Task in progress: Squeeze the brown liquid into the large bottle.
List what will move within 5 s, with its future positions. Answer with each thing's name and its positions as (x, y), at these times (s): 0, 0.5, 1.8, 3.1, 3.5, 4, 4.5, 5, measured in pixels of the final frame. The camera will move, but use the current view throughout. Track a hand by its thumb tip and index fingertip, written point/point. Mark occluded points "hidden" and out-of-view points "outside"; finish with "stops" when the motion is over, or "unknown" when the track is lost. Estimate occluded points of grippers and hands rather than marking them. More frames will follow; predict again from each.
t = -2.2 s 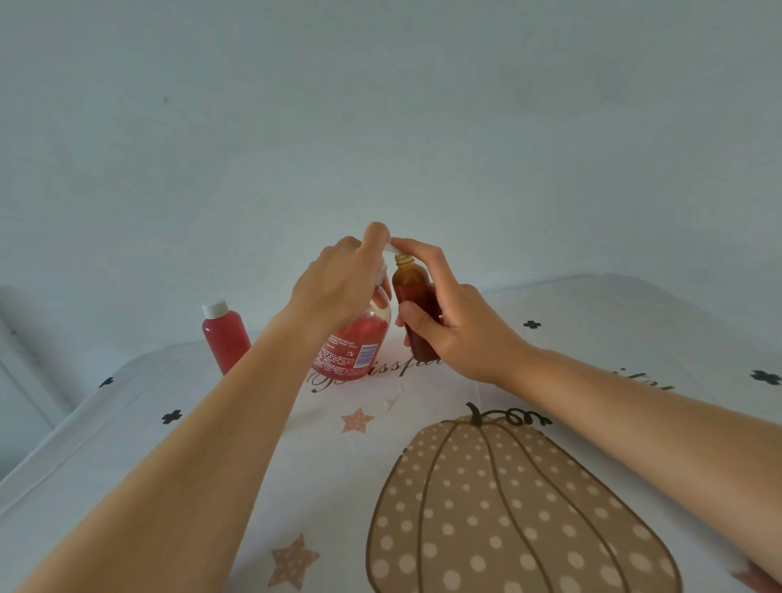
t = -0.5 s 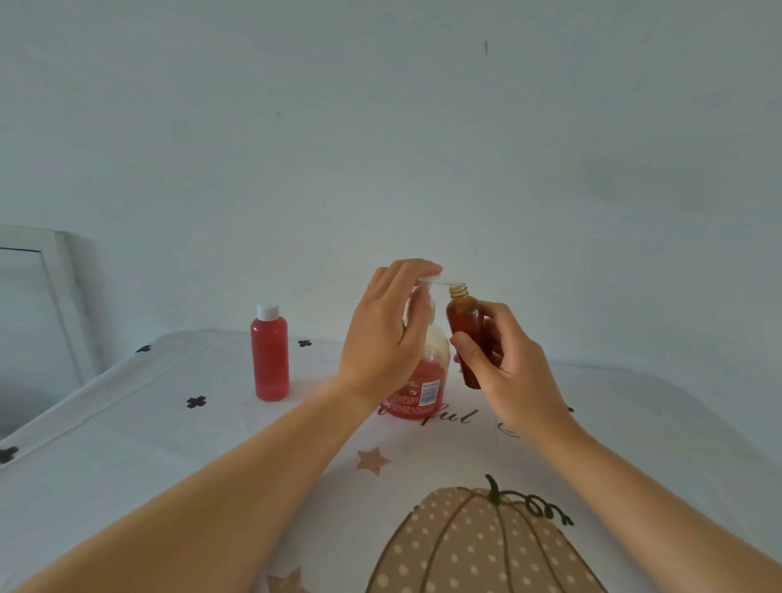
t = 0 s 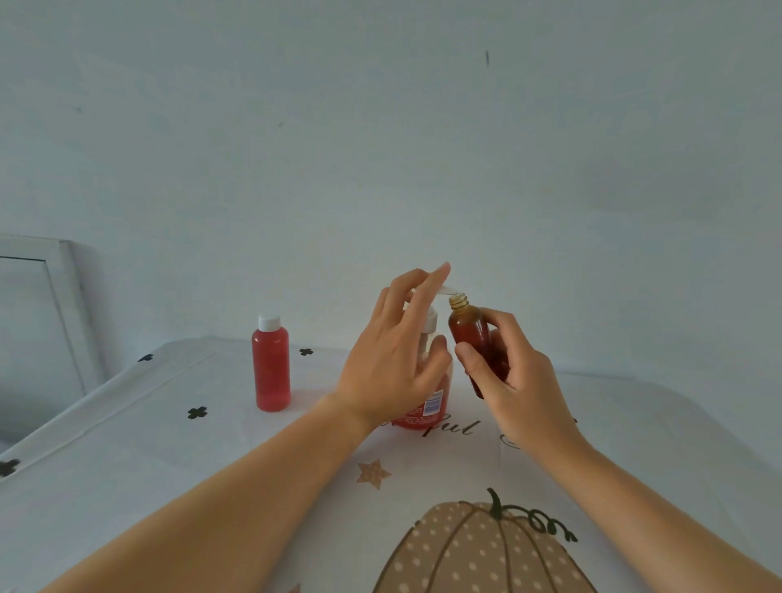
large clear pump bottle: (426, 385) (442, 367) (429, 378) (433, 372) (437, 375) (443, 372) stops
left hand: (438, 335)/(441, 268) (462, 365)/(447, 273) (435, 273)/(451, 283) (487, 269)/(471, 328) (474, 273)/(468, 332) (481, 266)/(463, 323) (468, 281)/(460, 333) (485, 283)/(464, 332)
right hand: (460, 347)/(465, 319) (458, 342)/(470, 319) (455, 345)/(463, 345) (459, 341)/(466, 347) (455, 351)/(463, 355) (465, 341)/(470, 341) (460, 350)/(467, 346) (463, 343)/(471, 337)

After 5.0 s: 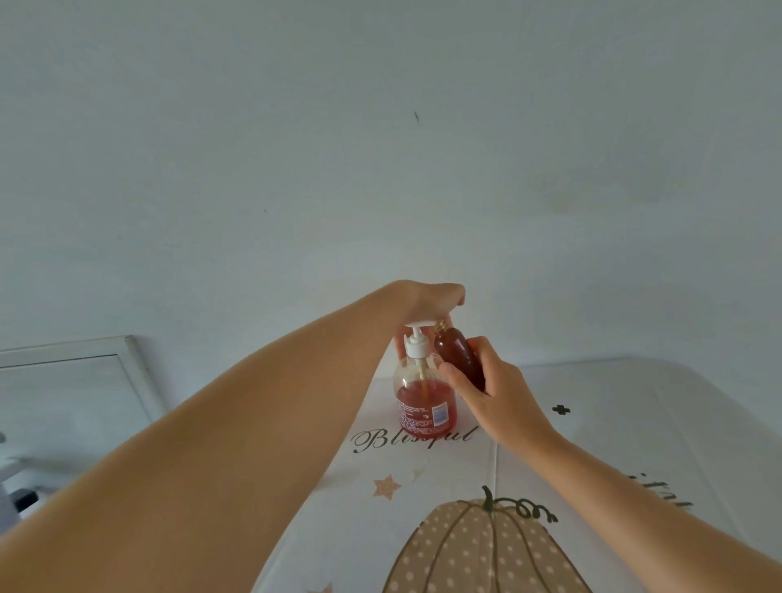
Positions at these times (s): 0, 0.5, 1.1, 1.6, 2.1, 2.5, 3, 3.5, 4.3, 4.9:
small brown bottle: (459, 358) (457, 363) (459, 362) (464, 361) (460, 362) (462, 361) (461, 358) (474, 355) (427, 419) (426, 427)
white screw cap: (303, 478) (303, 478) (303, 478) (303, 478) (303, 478) (303, 478) (303, 478) (303, 478) (357, 427) (402, 383)
left hand: (458, 306)/(451, 350) (451, 303)/(451, 353) (449, 297)/(448, 349) (450, 285)/(450, 347) (450, 293)/(445, 343) (449, 286)/(450, 342) (445, 283)/(448, 330) (433, 257)/(435, 292) (321, 473)/(315, 468) (407, 382)/(396, 388)
right hand: (443, 365)/(453, 356) (442, 368)/(452, 361) (444, 366)/(455, 364) (447, 367)/(455, 365) (446, 368)/(453, 365) (447, 365)/(454, 362) (447, 362)/(451, 360) (467, 350)/(465, 357) (413, 425)/(411, 396) (405, 439)/(408, 407)

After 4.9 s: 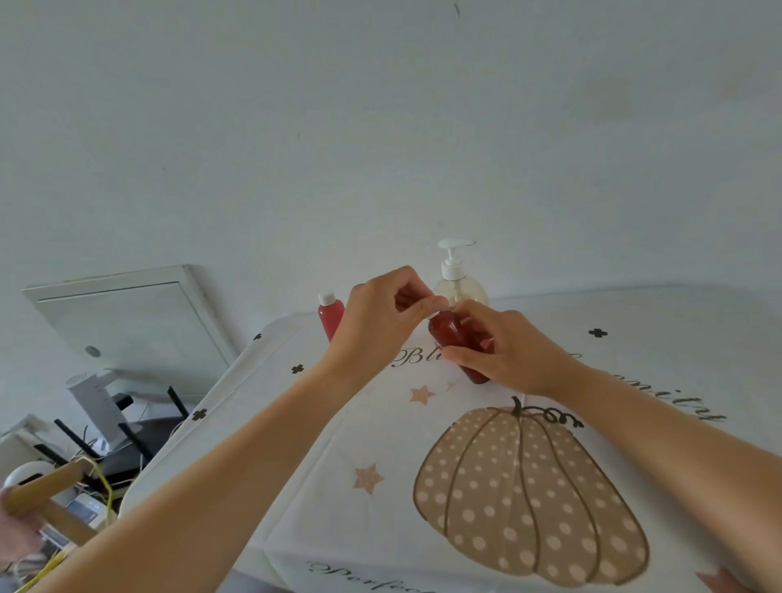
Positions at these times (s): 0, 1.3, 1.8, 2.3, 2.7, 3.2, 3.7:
small red bottle with white cap: (331, 319) (331, 319) (336, 329) (396, 346) stops
large clear pump bottle: (462, 297) (462, 297) (462, 297) (462, 297) (462, 297) (486, 304) (476, 345)
left hand: (442, 300)/(431, 305) (422, 305)/(429, 297) (360, 335)/(344, 326) (412, 361)/(407, 336) (392, 358)/(402, 340) (369, 335)/(385, 324) (358, 330)/(374, 327)
right hand: (440, 352)/(443, 325) (444, 340)/(437, 317) (438, 349)/(438, 320) (433, 354)/(441, 322) (451, 317)/(475, 258) (483, 315)/(507, 259) (475, 358)/(511, 296)

